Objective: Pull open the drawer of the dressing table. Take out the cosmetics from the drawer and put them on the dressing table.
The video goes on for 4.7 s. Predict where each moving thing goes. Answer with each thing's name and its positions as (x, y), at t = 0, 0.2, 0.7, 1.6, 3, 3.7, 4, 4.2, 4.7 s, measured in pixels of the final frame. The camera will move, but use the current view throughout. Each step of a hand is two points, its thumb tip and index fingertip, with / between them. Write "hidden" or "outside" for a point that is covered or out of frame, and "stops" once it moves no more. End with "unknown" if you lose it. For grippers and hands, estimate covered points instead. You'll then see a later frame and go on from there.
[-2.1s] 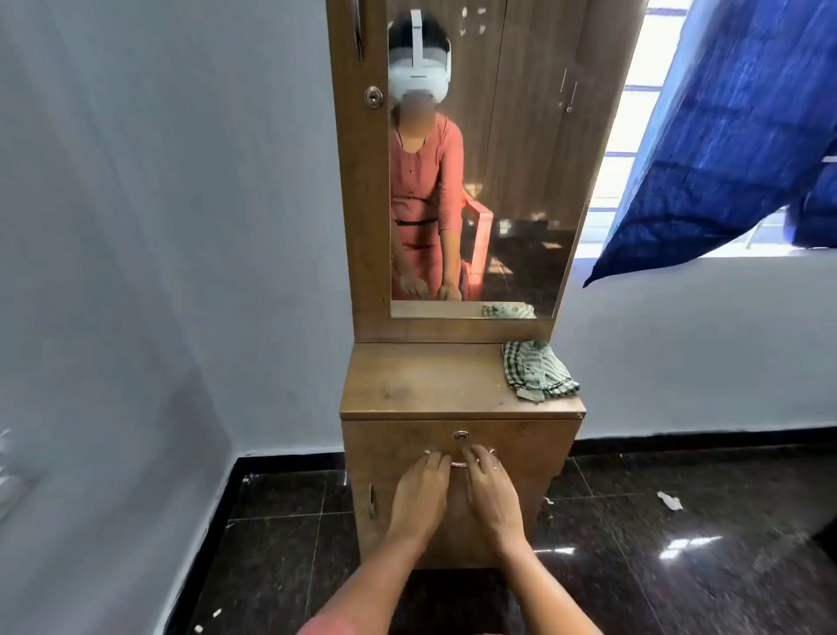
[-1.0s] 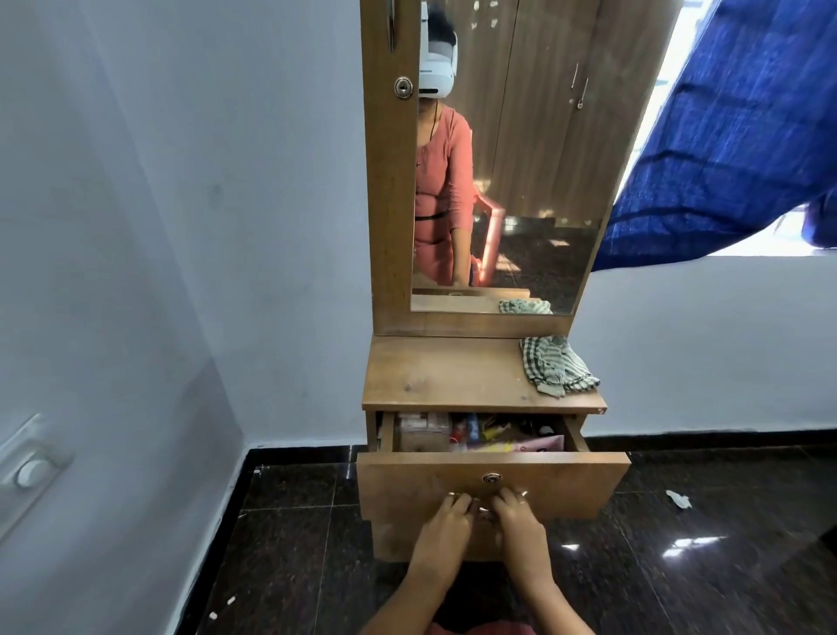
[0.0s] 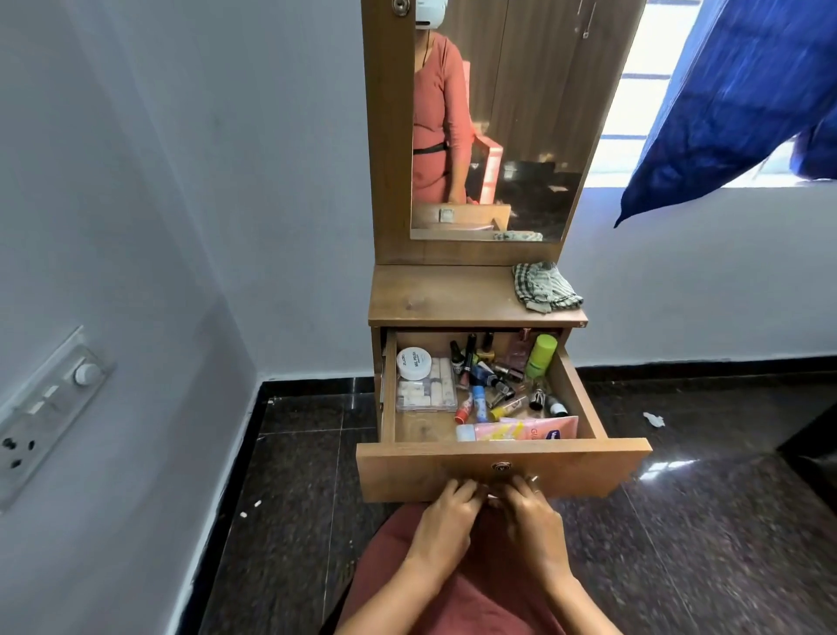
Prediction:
pink Vaseline lotion tube: (521, 429) (521, 429) (521, 429) (516, 439) (460, 282) (463, 266) stops
left hand: (466, 570)/(491, 524) (470, 580)/(494, 533) (470, 519)/(489, 492) (473, 452)/(479, 427) (426, 263)/(414, 274) (427, 260)/(426, 260) (426, 271)/(423, 262) (467, 310)/(472, 301) (512, 427)/(514, 423)
right hand: (491, 533)/(486, 504) (495, 524)/(489, 509) (498, 512)/(490, 498) (551, 428)/(542, 417) (483, 302)/(484, 277) (498, 283)/(494, 267) (504, 287)/(498, 279) (513, 333)/(505, 330) (544, 437)/(538, 436)

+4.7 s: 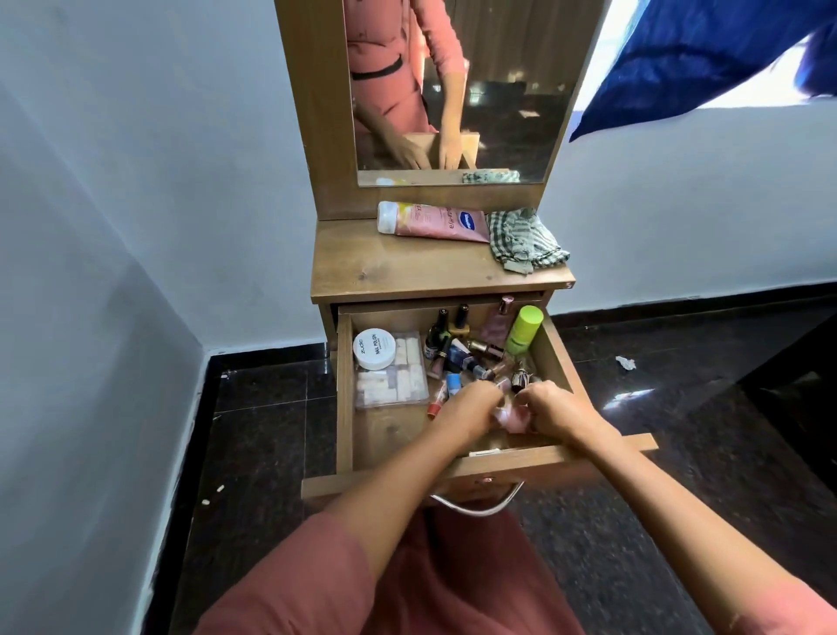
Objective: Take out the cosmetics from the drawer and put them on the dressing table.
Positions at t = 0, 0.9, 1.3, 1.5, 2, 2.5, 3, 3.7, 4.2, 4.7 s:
pink bottle with pale cap: (515, 416) (478, 326) (398, 262) (372, 228) (360, 193) stops
red lip balm: (438, 399) (438, 399) (438, 399) (438, 399) (438, 399) (438, 399) (438, 399) (441, 390) (444, 383) (434, 336)
blue lip balm: (454, 384) (454, 384) (454, 384) (454, 384) (454, 384) (454, 384) (454, 384) (455, 398) (467, 385) (472, 340)
left hand: (490, 412)/(493, 405) (452, 361)/(448, 340) (393, 288)/(381, 267) (361, 242)/(353, 229) (352, 204)/(347, 202) (352, 205)/(346, 198) (378, 284)/(386, 274) (441, 401)/(436, 382) (447, 400)/(441, 395) (433, 348)/(428, 334)
right hand: (527, 421)/(520, 418) (480, 351)/(496, 309) (396, 286)/(400, 269) (368, 249)/(377, 225) (363, 205)/(372, 188) (373, 207)/(381, 184) (409, 280)/(405, 273) (453, 395)/(462, 390) (461, 391)/(469, 379) (465, 339)/(464, 327)

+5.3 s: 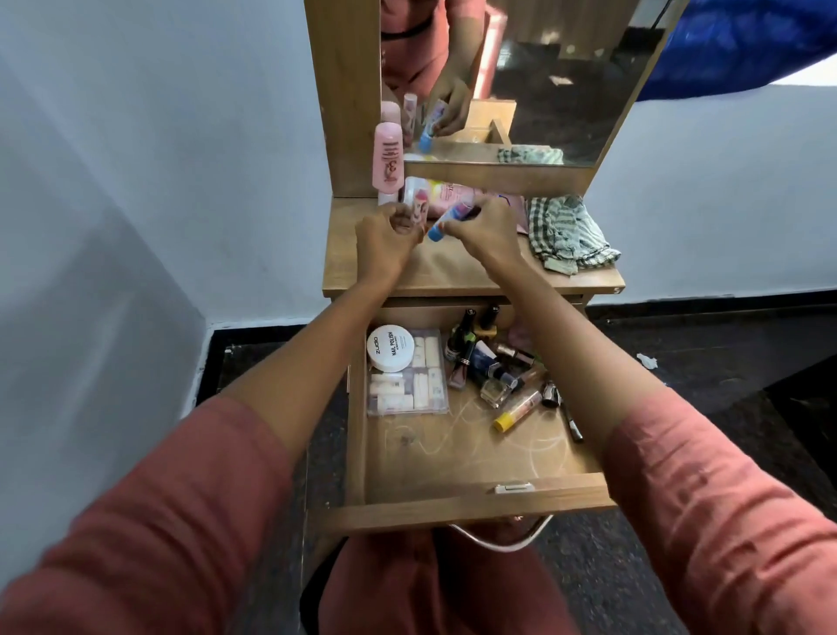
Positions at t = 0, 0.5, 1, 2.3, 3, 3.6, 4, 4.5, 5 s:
blue lip balm: (447, 221) (428, 216) stops
yellow lip balm: (518, 411) (518, 411) (518, 411) (528, 410) (505, 383) (480, 249) (461, 227) (452, 225) (448, 217)
copper glitter nail polish with black cap: (551, 393) hidden hidden hidden (558, 377) (507, 259) (481, 232) (488, 222) (465, 218)
left hand: (423, 223)/(412, 213) (413, 226)/(403, 213) (398, 229)/(391, 217) (513, 419)/(507, 405) (494, 406)/(488, 393) (481, 266)/(474, 258) (460, 240)/(454, 231) (455, 235)/(449, 224) (443, 239)/(435, 223)
right hand: (442, 226)/(450, 224) (424, 220)/(429, 212) (436, 235)/(444, 217) (555, 380)/(566, 379) (549, 376)/(562, 371) (498, 266)/(510, 247) (477, 236)/(486, 226) (469, 230)/(477, 219) (459, 229)/(467, 217)

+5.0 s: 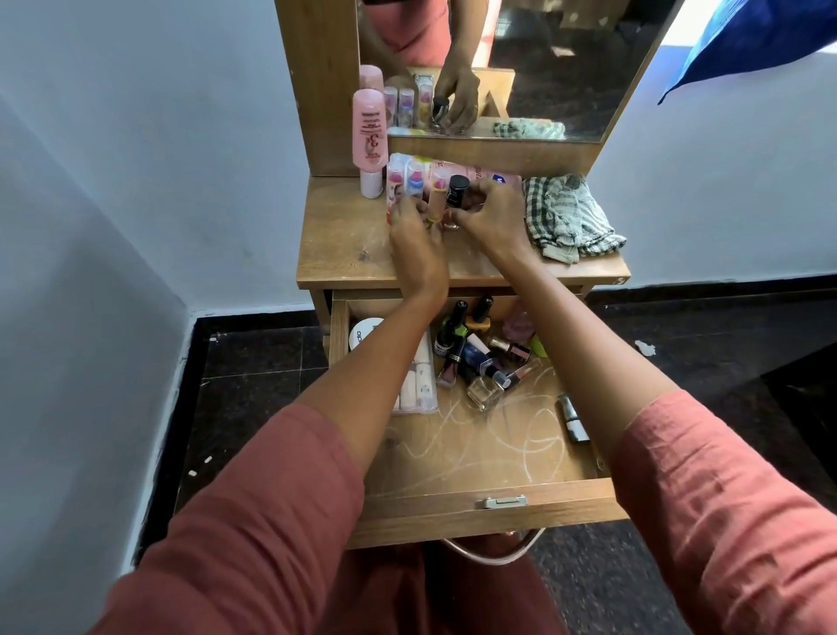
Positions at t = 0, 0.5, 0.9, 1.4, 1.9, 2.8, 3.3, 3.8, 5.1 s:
silver nail polish: (573, 420) (573, 420) (573, 420) (561, 410) (549, 399) (548, 389) (548, 386) (545, 319) (494, 206)
gold nail polish with black cap: (509, 348) (509, 348) (509, 348) (509, 348) (509, 348) (519, 356) (516, 319) (512, 276) (474, 204)
left hand: (432, 223)/(422, 205) (437, 245)/(432, 230) (489, 358)/(493, 356) (472, 387)/(472, 378) (492, 398)/(475, 379) (505, 341)/(522, 335) (521, 351)/(524, 349) (521, 280)/(519, 262) (476, 185)/(481, 164)
right hand: (449, 212)/(458, 199) (506, 244)/(506, 230) (573, 376)/(560, 372) (574, 405)/(568, 399) (547, 401)/(559, 403) (544, 391)/(547, 378) (546, 392)/(544, 384) (549, 312)/(550, 300) (492, 214)/(506, 168)

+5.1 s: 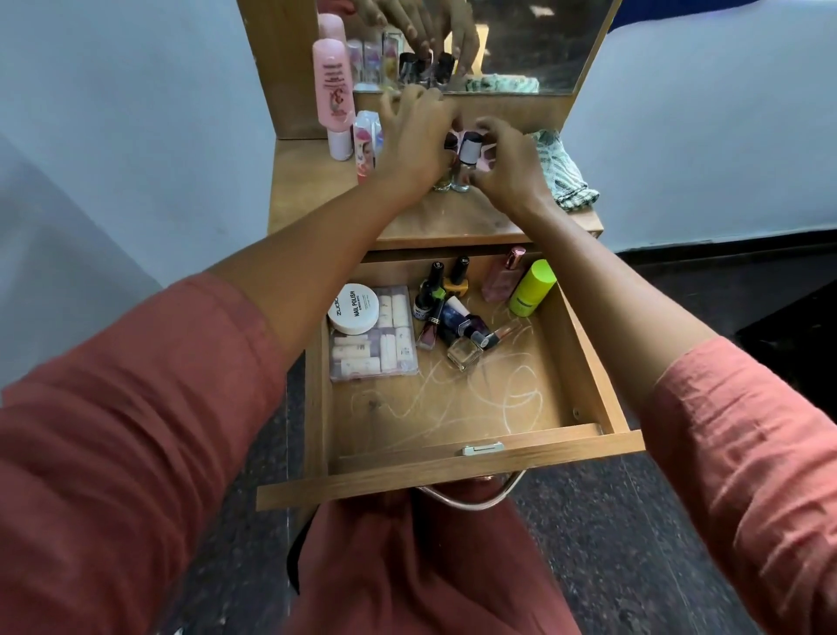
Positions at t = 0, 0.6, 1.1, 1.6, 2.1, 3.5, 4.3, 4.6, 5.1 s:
dark red nail polish with black cap: (429, 331) hidden hidden (435, 322) (436, 241) (474, 177) stops
small blue bottle with silver cap: (460, 323) (460, 323) (461, 322) (469, 299) (497, 237) (501, 155) stops
black nail polish with white label: (422, 302) hidden hidden hidden hidden hidden (423, 293) (423, 286) (374, 181)
dark nail polish with pale pink cap: hidden hidden hidden hidden (471, 322) (471, 322) (462, 314) (473, 304) (419, 191)
left hand: (446, 139)/(451, 118) (448, 284)/(457, 281) (433, 329)/(424, 312) (441, 326)/(436, 322) (441, 239)/(437, 219) (455, 216)/(458, 201) (431, 296)/(423, 281) (435, 290)/(425, 276) (374, 179)/(375, 152)
right hand: (464, 171)/(477, 122) (489, 288)/(480, 281) (479, 342)/(479, 330) (459, 305)/(464, 300) (502, 227)/(501, 221) (522, 208)/(520, 192) (457, 307)/(474, 311) (466, 295)/(471, 305) (418, 192)/(414, 181)

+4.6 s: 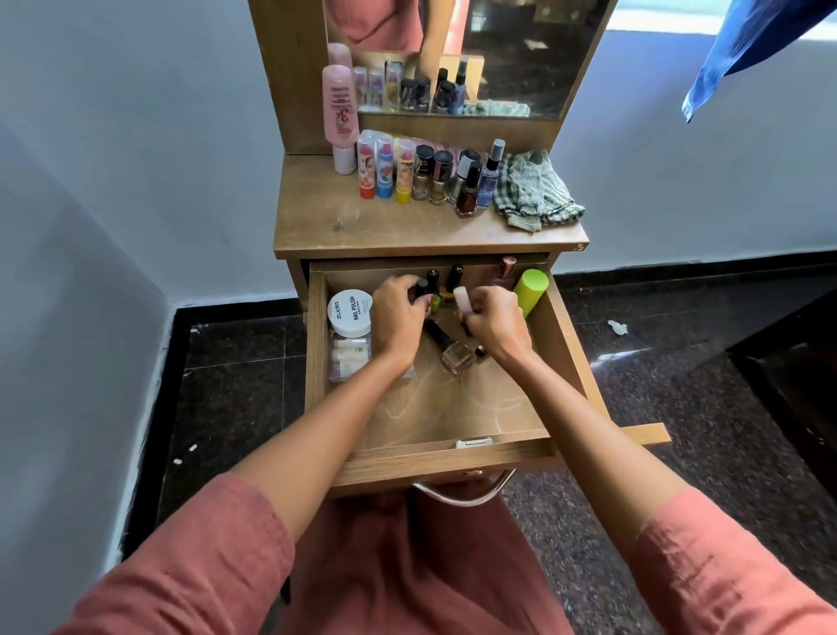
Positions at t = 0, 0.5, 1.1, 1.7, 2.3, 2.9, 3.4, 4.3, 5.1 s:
black nail polish with white label: (418, 291) (375, 190) (369, 186) stops
dark nail polish with pale pink cap: (466, 308) (416, 199) (387, 184) stops
green nail polish with black cap: (433, 291) (433, 291) (433, 291) (433, 291) (430, 282) (432, 288) (419, 203) (411, 196) (406, 192)
clear square nail polish with black cap: (451, 350) (451, 350) (451, 350) (451, 350) (446, 348) (466, 308) (445, 198) (426, 194) (426, 194)
left hand: (430, 294)/(421, 282) (374, 188)/(376, 165) (362, 179)/(364, 161) (394, 244)/(398, 238) (439, 282)/(429, 272) (441, 275)/(435, 258) (423, 174)/(426, 152) (412, 153)/(415, 133) (449, 287)/(446, 266)
right hand: (459, 300)/(464, 310) (415, 201)/(411, 192) (394, 190)/(387, 183) (446, 243)/(440, 235) (435, 337)/(447, 331) (466, 303)/(460, 286) (458, 189)/(448, 169) (455, 190)/(453, 166) (486, 328)/(503, 335)

